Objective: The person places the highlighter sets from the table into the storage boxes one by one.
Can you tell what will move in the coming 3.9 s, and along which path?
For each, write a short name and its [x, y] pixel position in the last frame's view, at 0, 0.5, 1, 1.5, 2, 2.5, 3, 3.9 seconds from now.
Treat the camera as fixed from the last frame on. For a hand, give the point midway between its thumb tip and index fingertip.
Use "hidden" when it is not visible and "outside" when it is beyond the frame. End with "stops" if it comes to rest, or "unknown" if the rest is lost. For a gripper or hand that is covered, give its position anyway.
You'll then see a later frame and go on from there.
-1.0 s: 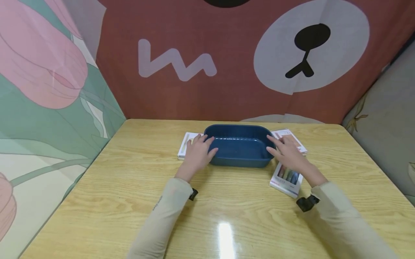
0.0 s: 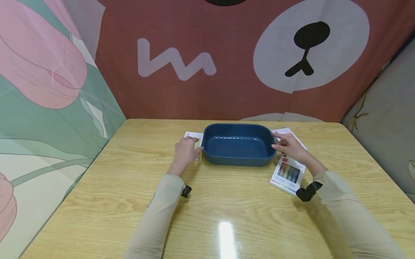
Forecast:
left hand: [203, 144] [199, 146] [198, 153] [197, 152] [195, 151] [190, 145] [189, 148] [183, 145]

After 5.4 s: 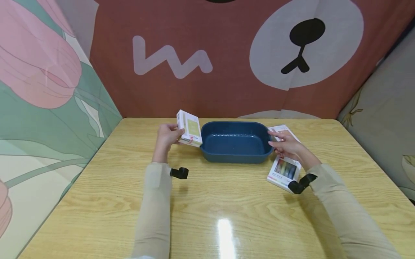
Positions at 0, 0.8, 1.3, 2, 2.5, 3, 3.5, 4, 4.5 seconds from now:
white highlighter box with yellow panel: [190, 129] [206, 131] [211, 134] [217, 137] [218, 138] [219, 143] stops
left hand: [183, 128] [200, 129] [208, 134] [214, 141] [215, 139] [213, 143] [207, 133] stops

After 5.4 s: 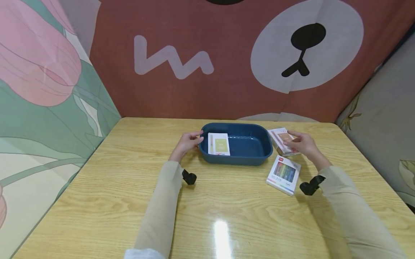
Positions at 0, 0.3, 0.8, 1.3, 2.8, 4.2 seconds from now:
white highlighter box with orange panel: [283, 140] [283, 141] [283, 139] [284, 139] [289, 135] [261, 132]
right hand: [288, 137] [288, 140] [288, 145] [288, 145] [302, 134] [274, 130]

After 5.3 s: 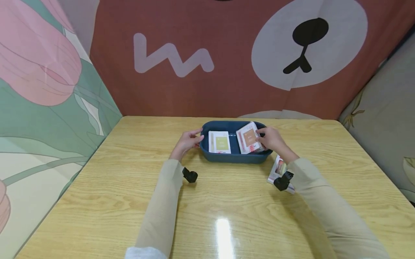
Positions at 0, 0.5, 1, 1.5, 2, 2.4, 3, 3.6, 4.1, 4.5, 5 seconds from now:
right hand: [258, 135] [259, 138] [263, 136] [266, 138] [274, 146] [281, 156] [292, 162] [296, 163] [295, 161] [297, 161] [294, 158]

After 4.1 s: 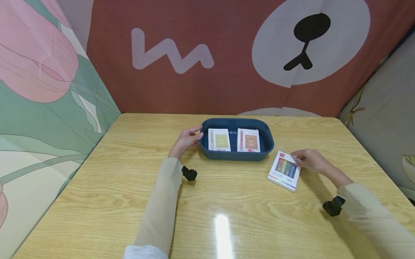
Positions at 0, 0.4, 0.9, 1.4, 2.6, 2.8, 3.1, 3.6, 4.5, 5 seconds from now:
white box of multicolored highlighters: [285, 170] [285, 170] [282, 167] [284, 164] [294, 153] [295, 148] [289, 139] [272, 133] [251, 136] [250, 136]
right hand: [295, 159] [297, 159] [294, 156] [299, 152] [308, 141] [310, 136] [303, 128] [287, 122] [263, 125] [261, 128]

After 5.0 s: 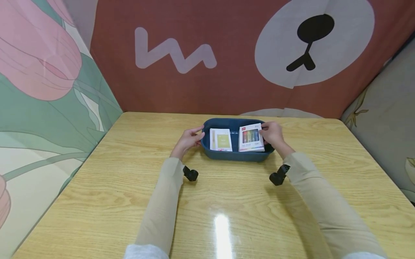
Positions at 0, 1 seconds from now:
right hand: [263, 129] [262, 137]

